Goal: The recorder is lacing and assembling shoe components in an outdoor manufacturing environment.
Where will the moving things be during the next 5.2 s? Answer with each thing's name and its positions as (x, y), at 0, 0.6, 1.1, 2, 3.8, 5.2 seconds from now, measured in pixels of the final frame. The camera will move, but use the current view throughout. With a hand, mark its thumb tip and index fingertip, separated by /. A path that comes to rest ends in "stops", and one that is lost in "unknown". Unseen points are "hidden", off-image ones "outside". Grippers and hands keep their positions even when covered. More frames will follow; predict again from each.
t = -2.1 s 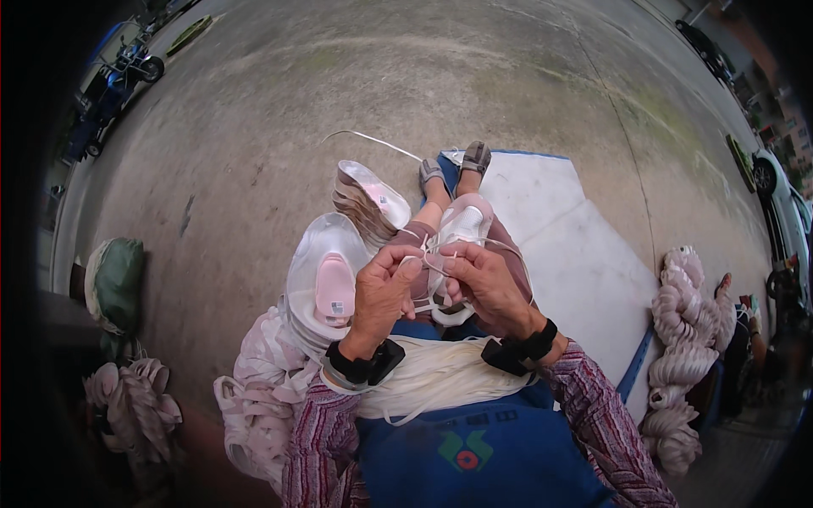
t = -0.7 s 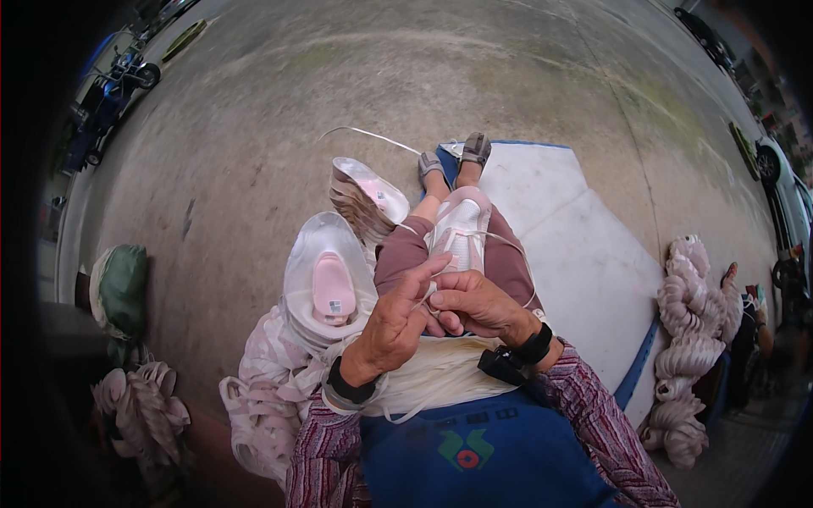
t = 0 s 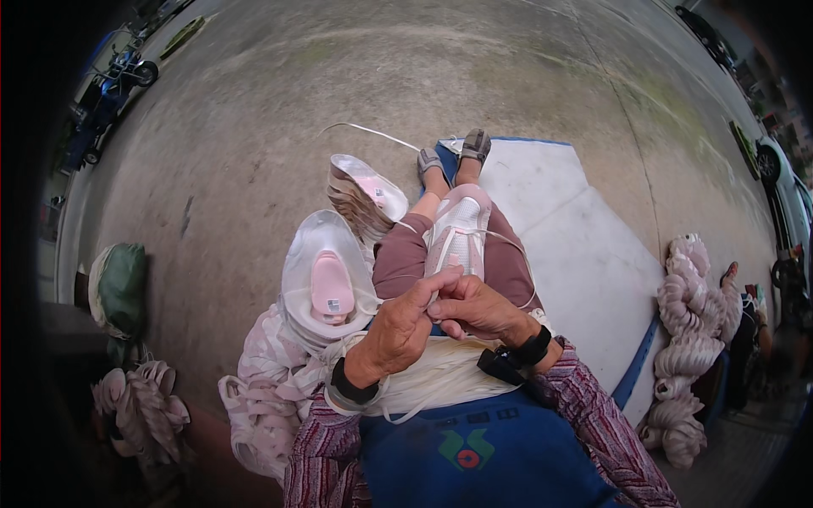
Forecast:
pink and white shoe upper: (457, 239) (457, 239) (457, 239) (459, 249) (457, 249) (489, 265)
white flat shoelace: (436, 295) (433, 284) (438, 273) (506, 228) (620, 231) (473, 280)
left hand: (418, 313)/(452, 270) (426, 293)/(426, 295) (426, 280)/(430, 284) (441, 242)/(452, 220) (435, 220)/(421, 208) (377, 270)/(394, 282)
right hand: (433, 305)/(420, 305) (439, 286)/(430, 279) (441, 278)/(431, 272) (554, 207)/(539, 225) unknown

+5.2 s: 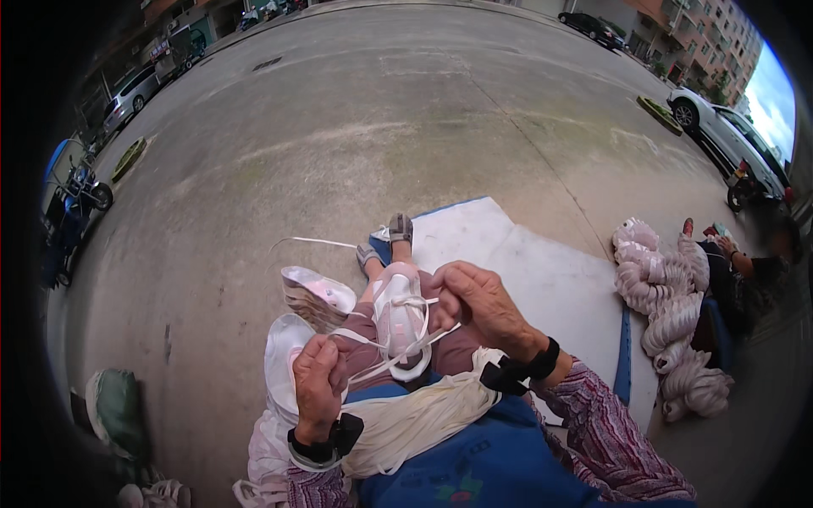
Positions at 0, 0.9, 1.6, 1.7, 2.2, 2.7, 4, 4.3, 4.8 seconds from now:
white flat shoelace: (396, 333) (379, 314) (389, 311) (390, 307) (387, 311) (386, 310) (393, 308) stops
left hand: (327, 345)/(342, 351) (334, 322)/(340, 325) (355, 306)/(354, 307) (348, 308)/(348, 308) (371, 324)/(370, 326) (375, 325)/(374, 328) (379, 307)/(375, 306) (376, 312)/(372, 308) (383, 329)/(378, 307)
right hand: (448, 275)/(430, 288) (417, 307)/(415, 300) (427, 293)/(424, 291) (434, 293)/(427, 286) (416, 308)/(417, 309) (413, 309)/(415, 307) (409, 305)/(416, 305) (407, 306)/(413, 303) (415, 328)/(415, 309)

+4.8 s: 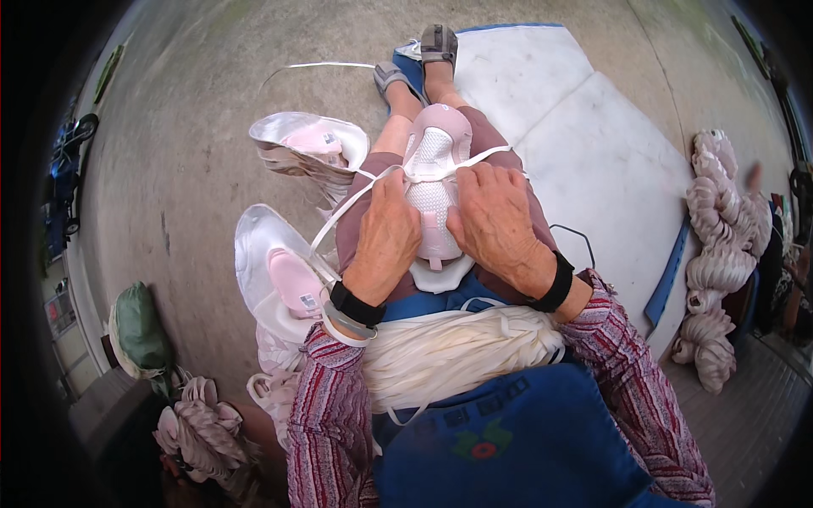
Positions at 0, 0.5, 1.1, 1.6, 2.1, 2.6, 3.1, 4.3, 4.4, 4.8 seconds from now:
white flat shoelace: (426, 175) (434, 181) (444, 180) (444, 180) (430, 179) (436, 172) (429, 178) (418, 177) stops
left hand: (405, 207)/(399, 170) (423, 212)/(410, 176) (441, 203)/(432, 182) (442, 198)/(435, 187) (431, 203)/(424, 192) (428, 208)/(420, 169) (421, 204)/(413, 166) (412, 200)/(405, 166) (410, 202)/(407, 166) (397, 202)/(403, 175)
right hand: (456, 211)/(460, 181) (474, 200)/(475, 183) (467, 204)/(467, 183) (463, 207)/(459, 188) (452, 204)/(449, 195) (460, 200)/(457, 192) (454, 202)/(449, 195) (426, 191)/(438, 184) (426, 192)/(438, 184) (421, 194)/(434, 188)

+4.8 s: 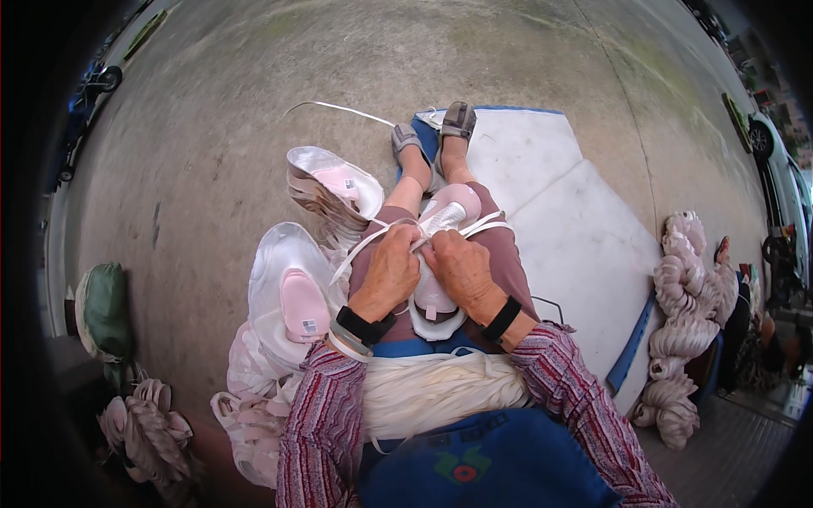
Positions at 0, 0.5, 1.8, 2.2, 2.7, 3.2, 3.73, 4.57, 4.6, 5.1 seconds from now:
white flat shoelace: (426, 236) (424, 238) (433, 245) (542, 294) (541, 287) (454, 252) (459, 264) (456, 303) (457, 302) (451, 279)
left hand: (406, 254)/(416, 232) (408, 252)/(417, 234) (450, 219)/(438, 211) (438, 204)/(430, 198) (427, 213)/(415, 203) (422, 243)/(415, 240) (416, 231)/(404, 228) (449, 203)/(434, 202) stops
right hand: (427, 251)/(439, 247) (429, 253)/(435, 249) (445, 260)/(449, 266) (662, 312)/(655, 335) (662, 306)/(658, 315) (470, 266)/(475, 255) (461, 288)/(472, 286) (478, 333)/(487, 339) (481, 334)/(488, 341) (459, 252)/(466, 250)

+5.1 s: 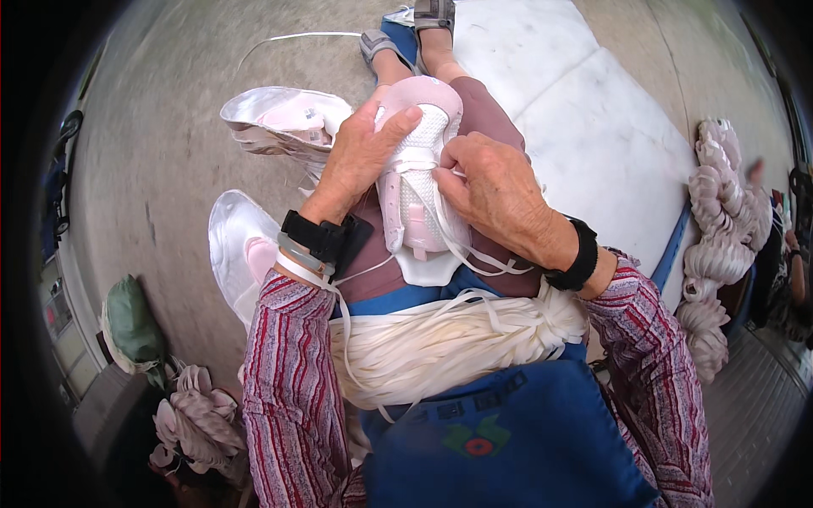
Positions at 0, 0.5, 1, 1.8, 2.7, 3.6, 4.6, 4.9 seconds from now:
white flat shoelace: (440, 210) (431, 211) (435, 214) (440, 214) (457, 220) (338, 266) (307, 279) (291, 340)
left hand: (416, 109)/(409, 106) (417, 112)/(406, 111) (420, 117)/(408, 118) (431, 115)/(398, 101) (365, 138)/(362, 142) (287, 230)/(310, 229) (225, 304)/(269, 309) (213, 362)/(269, 390)
right hand: (444, 172)/(455, 167) (444, 170)/(450, 163) (446, 170)/(444, 172) (448, 215)/(467, 193) (484, 246)/(492, 232) (417, 363)/(427, 352) (501, 239)/(506, 208) (461, 229)/(469, 206)

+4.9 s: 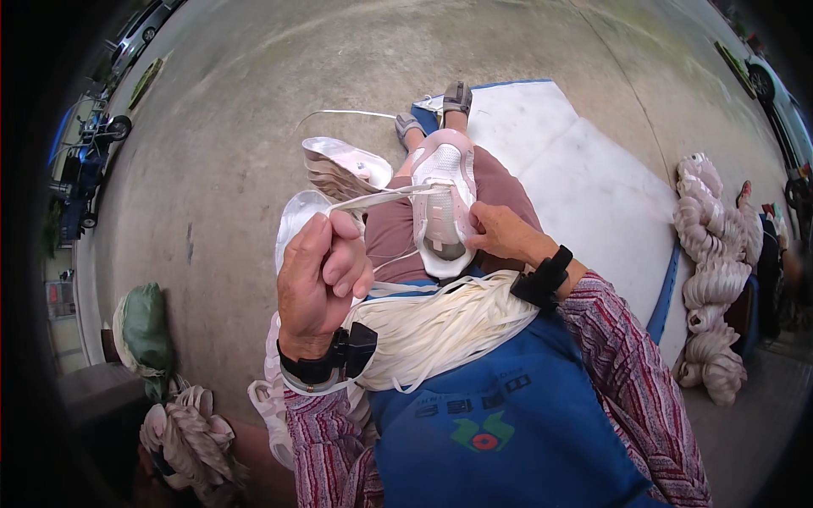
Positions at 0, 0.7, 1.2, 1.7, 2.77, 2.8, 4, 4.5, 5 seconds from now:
white flat shoelace: (375, 198) (353, 208) (330, 232) (344, 237) (507, 150) (523, 141) hidden hidden hidden
left hand: (312, 215)/(346, 230) (269, 223)/(324, 243) (236, 254)/(301, 287) (216, 283)/(282, 327) (459, 192)/(464, 179) (478, 190)/(482, 187) (219, 209)/(366, 93) unknown
right hand: (470, 241)/(476, 225) (472, 227)/(474, 211) (442, 212)/(436, 180) (439, 200)/(437, 198) (541, 85)/(497, 131) (571, 60)/(517, 105) unknown

